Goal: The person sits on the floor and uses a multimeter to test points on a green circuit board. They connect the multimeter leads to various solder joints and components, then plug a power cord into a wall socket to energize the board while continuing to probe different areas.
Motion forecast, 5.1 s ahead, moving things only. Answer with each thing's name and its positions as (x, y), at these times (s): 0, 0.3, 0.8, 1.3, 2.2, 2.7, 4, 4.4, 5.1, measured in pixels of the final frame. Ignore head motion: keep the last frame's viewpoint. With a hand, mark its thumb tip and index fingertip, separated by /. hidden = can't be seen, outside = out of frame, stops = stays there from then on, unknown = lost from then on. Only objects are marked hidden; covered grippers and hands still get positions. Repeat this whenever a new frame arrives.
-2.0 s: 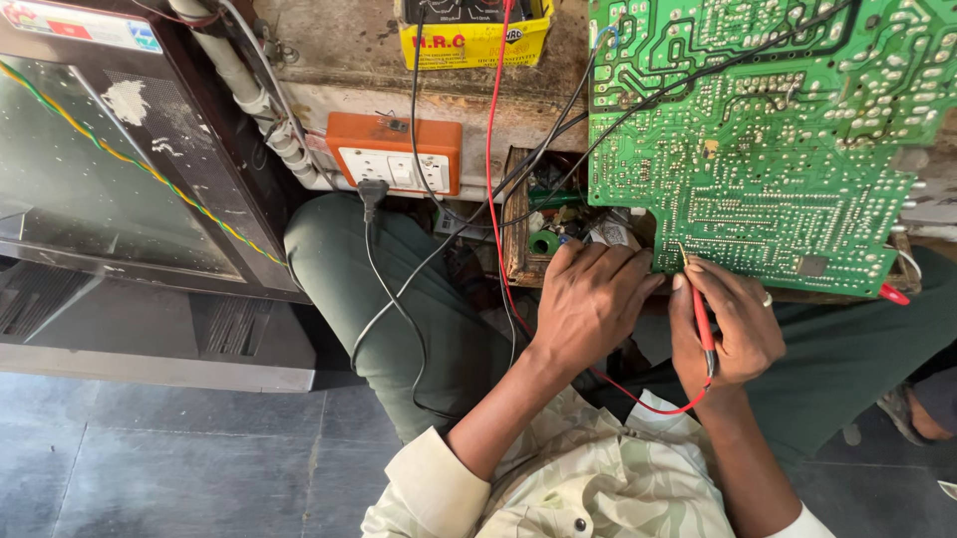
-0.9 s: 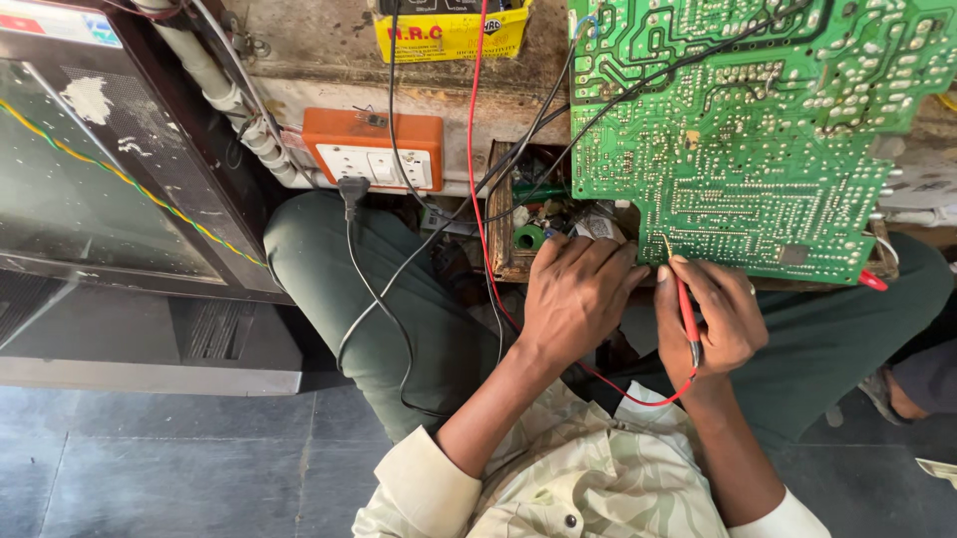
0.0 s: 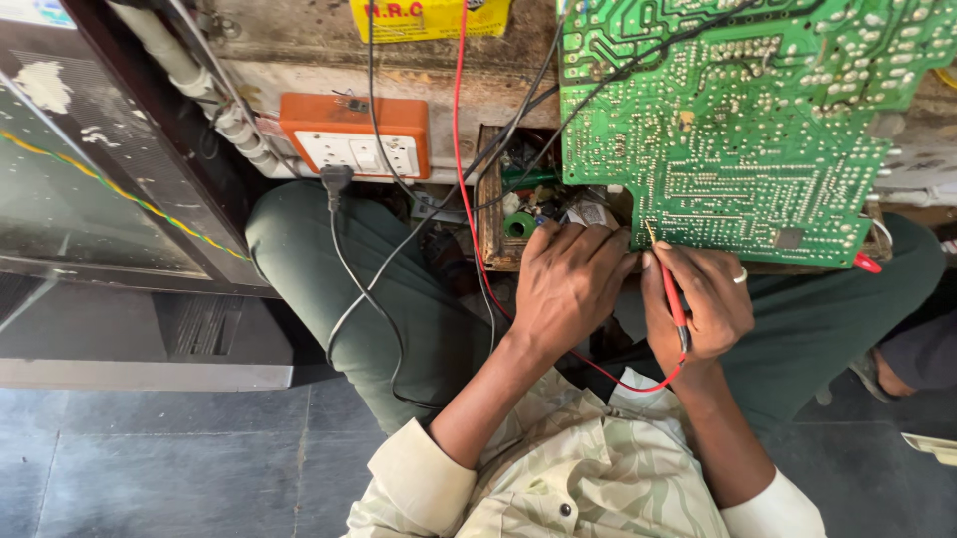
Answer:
red multimeter test probe: (673, 294) (672, 296) (746, 329) (844, 329) (848, 316) (844, 319) stops
left hand: (631, 258)/(625, 235) (631, 260)/(625, 236) (642, 257)/(629, 237) (649, 259)/(643, 234) outside (570, 179)/(558, 158) (562, 135)/(572, 128) (568, 136)/(567, 129) (562, 133)/(565, 132)
right hand: (649, 255)/(662, 240) (650, 255)/(662, 241) (723, 290)/(749, 286) (809, 288)/(836, 279) (815, 288)/(833, 275) (808, 287)/(830, 279) stops

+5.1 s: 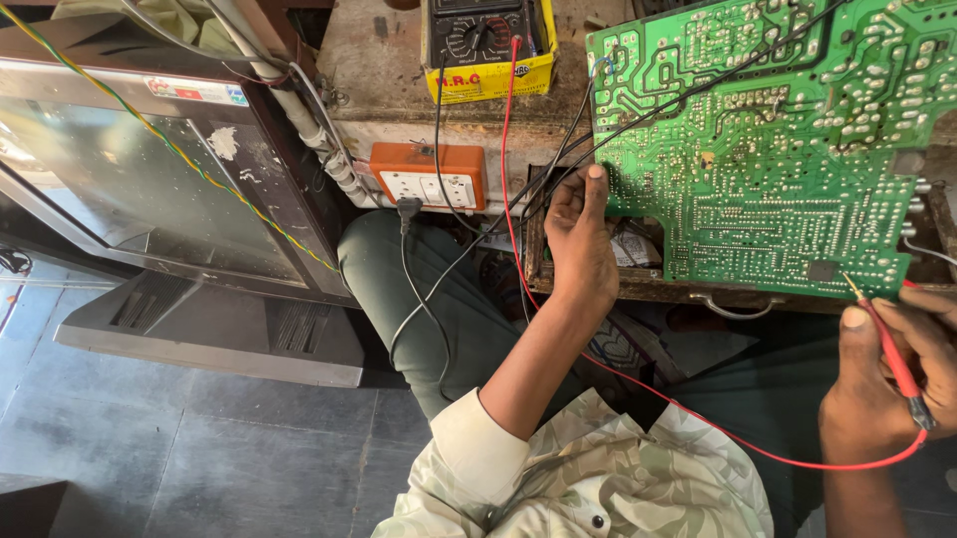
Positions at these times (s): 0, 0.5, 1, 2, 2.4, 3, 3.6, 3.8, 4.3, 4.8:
left hand: (594, 173)/(600, 172) (573, 184)/(580, 180) (574, 187)/(584, 175) (588, 195)/(594, 184) stops
right hand: (855, 326)/(871, 314) (841, 309)/(862, 306) (847, 307)/(870, 303) (851, 313)/(876, 310) stops

